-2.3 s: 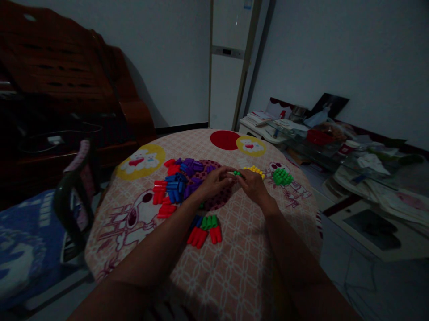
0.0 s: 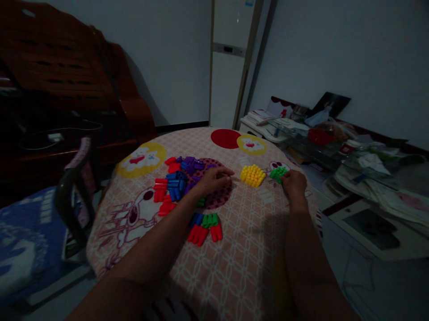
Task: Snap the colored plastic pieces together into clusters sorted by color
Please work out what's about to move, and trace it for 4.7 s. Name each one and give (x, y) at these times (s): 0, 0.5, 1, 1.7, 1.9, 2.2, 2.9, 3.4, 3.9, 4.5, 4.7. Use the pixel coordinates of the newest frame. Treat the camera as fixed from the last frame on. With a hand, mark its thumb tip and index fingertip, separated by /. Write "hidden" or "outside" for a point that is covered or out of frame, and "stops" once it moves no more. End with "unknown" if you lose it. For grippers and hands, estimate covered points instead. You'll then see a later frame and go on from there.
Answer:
green plastic pieces: (210, 219) (210, 219) (208, 220) (285, 167) (283, 173) (280, 172) hidden hidden hidden hidden hidden
green plastic piece: (200, 202) (200, 202) (200, 202) (200, 202) (200, 202) (198, 204) (230, 179) (244, 180) (291, 182) (288, 182) hidden
left hand: (231, 179)/(233, 176) (226, 178)/(228, 176) (204, 180)/(202, 181) (197, 199)/(203, 197) (196, 200)/(201, 198) (198, 201)/(205, 199) (228, 178)/(224, 176) (231, 181)/(230, 179) (231, 182)/(229, 182) (225, 178)/(224, 178) (216, 173)/(214, 171)
right hand: (282, 178)/(283, 177) (272, 174)/(275, 166) (206, 226)/(215, 221) (285, 165)/(286, 164) (283, 175)/(282, 173) (279, 178)/(278, 176) (244, 177)/(244, 180) (249, 180)/(251, 180) (295, 185)/(293, 186) (293, 184)/(291, 181) (295, 182)/(292, 179)

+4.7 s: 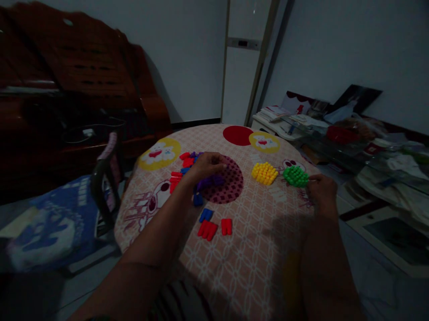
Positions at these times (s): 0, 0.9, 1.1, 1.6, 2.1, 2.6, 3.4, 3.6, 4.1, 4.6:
blue plastic piece: hidden hidden hidden hidden hidden hidden hidden hidden (183, 174) (249, 189)
left hand: (227, 168)/(225, 167) (225, 166)/(223, 166) (223, 164)/(219, 164) (204, 155)/(202, 155) (186, 164)/(182, 157) (203, 167)/(203, 160) (195, 178)/(195, 169) (196, 185)/(197, 173) (191, 175)/(190, 167) (247, 194)/(251, 176)
right hand: (308, 182)/(306, 179) (290, 180)/(288, 183) (293, 178)/(291, 179) (293, 176)/(293, 176) (277, 169)/(277, 171) (236, 188)/(236, 190) (248, 201)/(247, 201) (249, 202)/(247, 202) (252, 201)/(248, 201) (254, 200)/(250, 189)

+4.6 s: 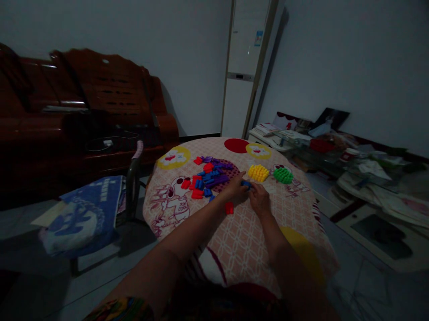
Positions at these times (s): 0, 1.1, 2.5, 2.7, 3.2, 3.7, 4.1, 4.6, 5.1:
blue plastic piece: (247, 184) (260, 185) stops
blue plastic piece: hidden (208, 182) (256, 185) (255, 184) (256, 185) hidden hidden hidden hidden
blue plastic piece: hidden (219, 173) (219, 173) (219, 173) (219, 173) (220, 171) (245, 181) (254, 187) (254, 188)
left hand: (245, 188)/(248, 174) (208, 178)/(212, 174) (256, 193)/(258, 186) (255, 190)/(255, 183) (256, 190)/(257, 184) (223, 175)/(219, 171) (243, 186)/(245, 173) (252, 193)/(255, 188) (252, 194)/(253, 187)
right hand: (250, 190)/(247, 183) (260, 189)/(260, 186) (265, 188)/(262, 180) (266, 188)/(262, 180) (264, 189)/(261, 181) (265, 188)/(265, 181) (269, 186)/(266, 185) (260, 188)/(260, 189) (260, 189)/(261, 189)

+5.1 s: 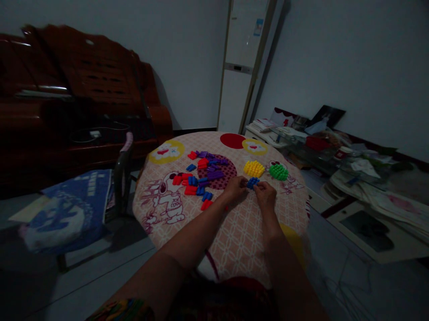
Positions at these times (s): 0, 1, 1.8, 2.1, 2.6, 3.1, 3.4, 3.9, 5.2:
blue plastic piece: hidden (230, 171) (268, 183) (263, 183) (261, 182) hidden hidden hidden hidden
blue plastic piece: hidden hidden hidden (201, 192) (202, 190) (240, 181) (248, 182) (270, 182) (263, 185)
left hand: (247, 191)/(249, 183) (228, 174)/(230, 172) (217, 171)/(217, 166) (198, 177)/(197, 173) (202, 182)/(204, 177) (242, 184)/(241, 177) (244, 179)/(242, 180) (241, 183)/(241, 182) (202, 194)/(205, 191)
right hand: (255, 186)/(257, 186) (256, 183)/(256, 187) (270, 183)/(270, 184) (263, 183)/(263, 184) (265, 186)/(263, 183) (250, 186)/(247, 181) (250, 185)/(249, 182) (269, 186)/(269, 189) (271, 190)/(270, 185)

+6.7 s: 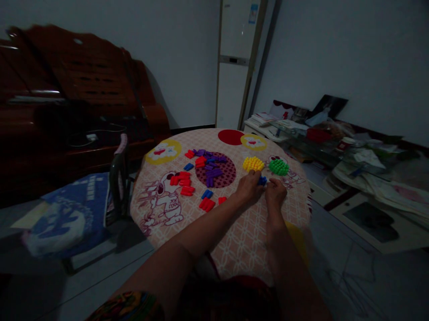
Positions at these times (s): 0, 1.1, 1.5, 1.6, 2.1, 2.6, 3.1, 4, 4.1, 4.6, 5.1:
blue plastic piece: (207, 194) (207, 194) (217, 191) (220, 190) (233, 185) (229, 182) (229, 178) (253, 181) (252, 182) hidden hidden
wide red plastic piece: (207, 205) (207, 205) (207, 205) (207, 205) (239, 192) (238, 186) (223, 190) (224, 201) stops
small red plastic piece: (222, 201) (222, 201) (222, 201) (222, 201) (237, 199) stops
left hand: (262, 187)/(261, 176) (237, 187)/(236, 178) (208, 194)/(208, 193) (206, 194)/(209, 194) (231, 184)/(234, 182) (226, 178)/(225, 176) (226, 174)/(223, 179) (230, 182)/(229, 182) (229, 182)/(229, 182) (217, 173)/(219, 171) (208, 162)/(210, 162)
right hand: (271, 184)/(268, 179) (269, 185)/(269, 179) (270, 184)/(268, 179) (270, 184)/(268, 179) (271, 184)/(269, 179) (235, 186)/(235, 187) (233, 186)/(234, 183) (255, 185)/(254, 184) (254, 186)/(254, 186) (258, 183)/(258, 184) (258, 183)/(257, 184)

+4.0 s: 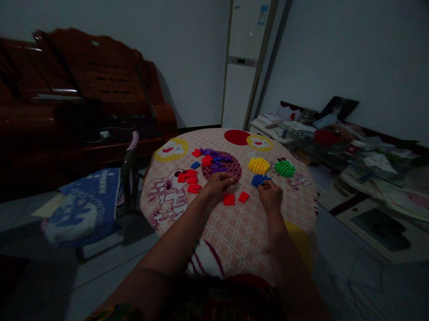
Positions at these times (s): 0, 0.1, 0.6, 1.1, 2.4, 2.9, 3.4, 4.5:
blue plastic piece: (195, 165) (195, 165) (195, 165) (195, 165) (195, 165) (195, 165) (202, 163) (276, 181)
blue plastic piece: hidden hidden (216, 159) hidden (270, 182) (268, 181) hidden hidden
left hand: (235, 181)/(235, 181) (235, 181)/(234, 181) (223, 172)/(225, 170) (214, 161)/(216, 161) (229, 171)/(233, 167) (213, 164)/(215, 159) (205, 167)/(206, 163) (247, 175)/(244, 181)
right hand: (260, 185)/(260, 185) (259, 186)/(259, 186) (264, 184)/(263, 185) (263, 183)/(262, 185) (270, 182)/(272, 182) (268, 181)/(269, 185) (274, 182)/(271, 187) (270, 179)/(272, 181)

